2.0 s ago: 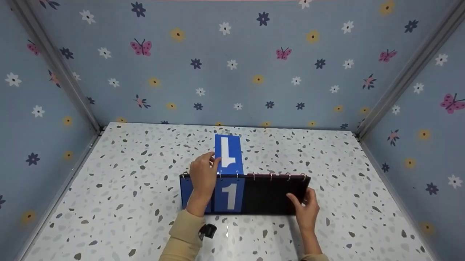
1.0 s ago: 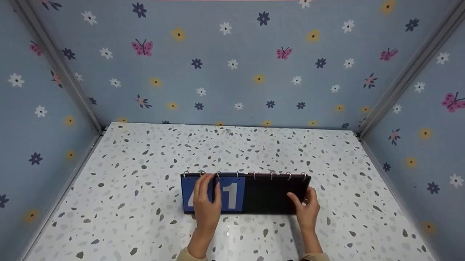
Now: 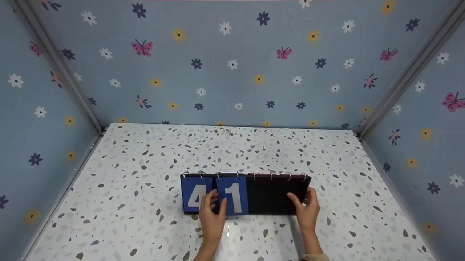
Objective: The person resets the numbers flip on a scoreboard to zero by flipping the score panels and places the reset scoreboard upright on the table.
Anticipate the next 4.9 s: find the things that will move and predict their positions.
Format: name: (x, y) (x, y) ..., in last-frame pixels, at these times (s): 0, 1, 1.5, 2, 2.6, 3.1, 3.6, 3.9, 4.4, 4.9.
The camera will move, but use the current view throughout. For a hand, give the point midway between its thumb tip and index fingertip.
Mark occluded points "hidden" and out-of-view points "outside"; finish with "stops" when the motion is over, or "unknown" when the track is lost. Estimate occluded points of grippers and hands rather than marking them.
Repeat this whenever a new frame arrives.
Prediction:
left hand: (217, 190) (210, 188) (213, 173) (215, 154) (215, 150) (210, 155) (195, 174) (189, 184) (186, 187) (184, 188)

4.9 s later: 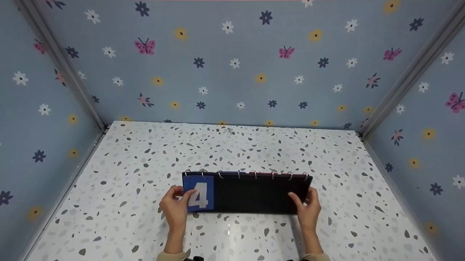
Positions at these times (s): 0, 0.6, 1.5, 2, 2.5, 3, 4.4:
left hand: (185, 186) (181, 189) (176, 177) (180, 161) (184, 150) (185, 152) (182, 185)

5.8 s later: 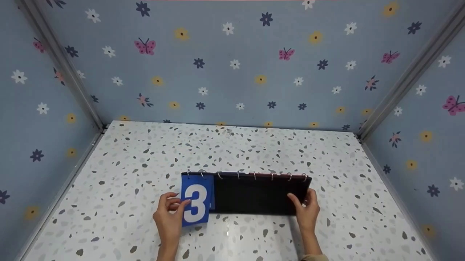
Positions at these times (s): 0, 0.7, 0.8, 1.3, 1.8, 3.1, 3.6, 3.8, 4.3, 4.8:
left hand: (179, 193) (173, 189) (175, 187) (180, 161) (183, 146) (177, 171) (188, 188) (188, 188) (186, 189) (182, 190)

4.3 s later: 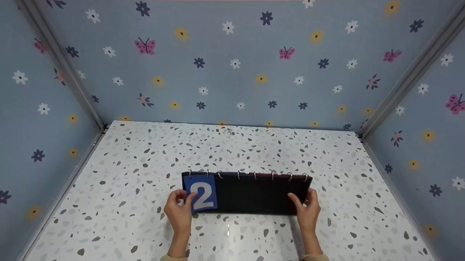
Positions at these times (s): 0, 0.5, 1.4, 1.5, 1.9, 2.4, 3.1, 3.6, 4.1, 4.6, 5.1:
left hand: (186, 189) (183, 190) (176, 189) (177, 188) (175, 176) (177, 155) (182, 148) (179, 155) (180, 176) (186, 185) (188, 187)

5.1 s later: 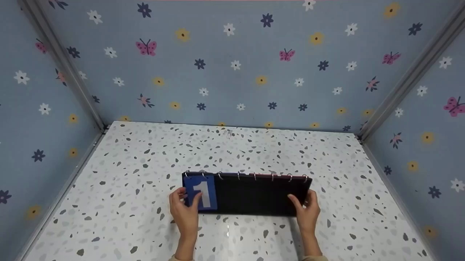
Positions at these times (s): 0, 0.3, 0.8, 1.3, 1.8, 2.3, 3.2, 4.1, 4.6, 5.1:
left hand: (188, 187) (186, 187) (181, 190) (177, 189) (176, 172) (180, 153) (178, 155) (187, 171) (189, 155) (184, 155)
right hand: (290, 188) (290, 189) (290, 189) (290, 189) (291, 188) (291, 188) (291, 188) (289, 195) (277, 206) (280, 217)

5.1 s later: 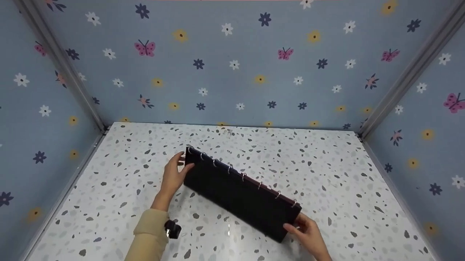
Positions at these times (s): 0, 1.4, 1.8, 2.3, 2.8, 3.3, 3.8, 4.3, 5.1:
black flip scoreboard with red and blue number cards: (240, 194) (238, 188) (239, 187) (237, 184) (234, 181) (245, 186) (258, 192) stops
left hand: (184, 155) (207, 156) (217, 163) (256, 209) (253, 215) (233, 221) (219, 220) (206, 222) (208, 227)
right hand: (280, 216) (274, 217) (271, 217) (278, 209) (283, 199) (280, 186) (285, 154) (281, 151) (283, 156)

